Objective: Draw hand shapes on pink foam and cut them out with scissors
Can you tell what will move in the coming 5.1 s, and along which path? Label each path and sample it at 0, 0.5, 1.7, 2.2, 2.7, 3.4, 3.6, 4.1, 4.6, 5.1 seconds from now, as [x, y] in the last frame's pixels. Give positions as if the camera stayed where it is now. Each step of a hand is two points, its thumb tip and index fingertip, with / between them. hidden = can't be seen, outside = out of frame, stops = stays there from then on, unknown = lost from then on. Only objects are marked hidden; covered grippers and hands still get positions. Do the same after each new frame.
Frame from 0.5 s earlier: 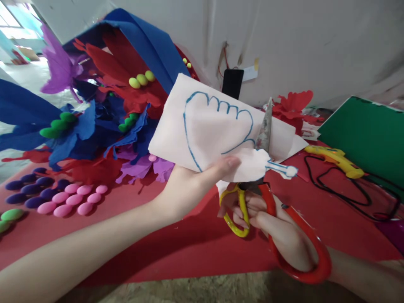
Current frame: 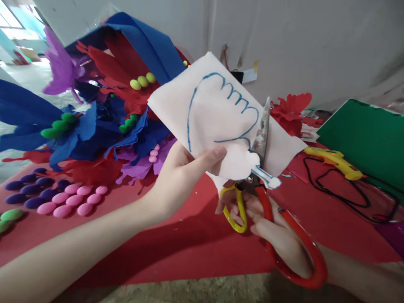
folded pale pink foam sheet with blue outline: [218, 120] [212, 120] [207, 114] [211, 118] [221, 120] [210, 119] [220, 126] [222, 126] [225, 127] [227, 123]
scissors with red and yellow handles: [252, 184] [250, 182] hidden hidden [242, 178] stops
left hand: [231, 149]/[226, 162] [227, 145]/[213, 157] [214, 131]/[214, 117] [216, 137]/[216, 127] [219, 147]/[215, 145] [212, 141]/[209, 128] [217, 150]/[215, 133] [217, 150]/[215, 131] [214, 147]/[209, 133] [215, 142]/[204, 129]

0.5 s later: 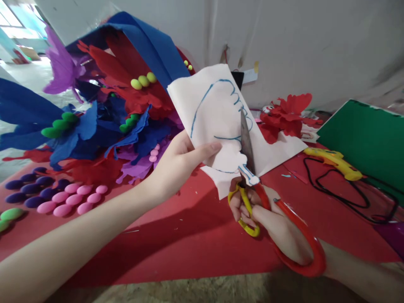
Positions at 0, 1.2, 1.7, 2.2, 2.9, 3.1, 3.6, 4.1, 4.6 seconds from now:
folded pale pink foam sheet with blue outline: [213, 120] [208, 114] [212, 118] [222, 120] [211, 119] [221, 126] [223, 127] [226, 127] [228, 124]
scissors with red and yellow handles: [250, 182] hidden hidden [243, 178] stops
left hand: [228, 145]/[214, 157] [215, 131]/[214, 117] [217, 137]/[216, 127] [220, 147]/[216, 145] [213, 141]/[209, 128] [218, 150]/[216, 133] [218, 150]/[215, 131] [215, 147]/[210, 133] [215, 142]/[205, 129]

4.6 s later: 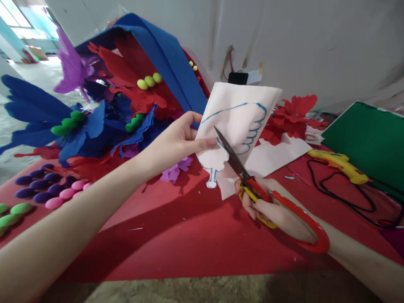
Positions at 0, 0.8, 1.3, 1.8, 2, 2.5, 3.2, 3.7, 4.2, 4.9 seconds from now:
folded pale pink foam sheet with blue outline: [234, 124] [234, 127] [227, 126] [221, 125] [218, 130] [212, 125] [206, 131] [202, 126] [211, 123] [229, 119]
left hand: [221, 142]/[210, 129] [225, 147]/[211, 134] [221, 145]/[211, 131] [226, 144]/[222, 129] [225, 142]/[226, 132] [218, 140]/[226, 133] [205, 134]/[217, 133] [198, 126]/[202, 121] [207, 131]/[213, 126] [219, 142]/[222, 140]
right hand: [249, 202]/[238, 196] [249, 208]/[245, 208] [237, 204]/[228, 206] [233, 202]/[223, 196] [249, 226]/[219, 216] [256, 233]/[219, 192] [262, 234]/[225, 199] [259, 234]/[227, 219] [255, 235]/[219, 202] [246, 220]/[231, 219]

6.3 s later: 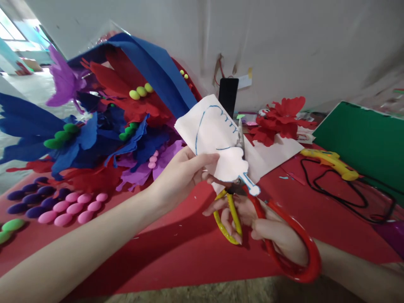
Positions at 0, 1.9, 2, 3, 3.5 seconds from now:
folded pale pink foam sheet with blue outline: [216, 141] [236, 164] [237, 163] [232, 162] [231, 167]
scissors with red and yellow handles: [242, 188] [253, 194] [253, 194] [258, 192] [259, 194]
left hand: [221, 156]/[219, 166] [227, 157]/[236, 156] [226, 158]/[235, 157] [220, 155]/[228, 159] [216, 158]/[233, 157]
right hand: [250, 239]/[209, 220] [244, 222]/[233, 219] [245, 225]/[234, 222] [247, 222]/[256, 231] [247, 222]/[249, 232]

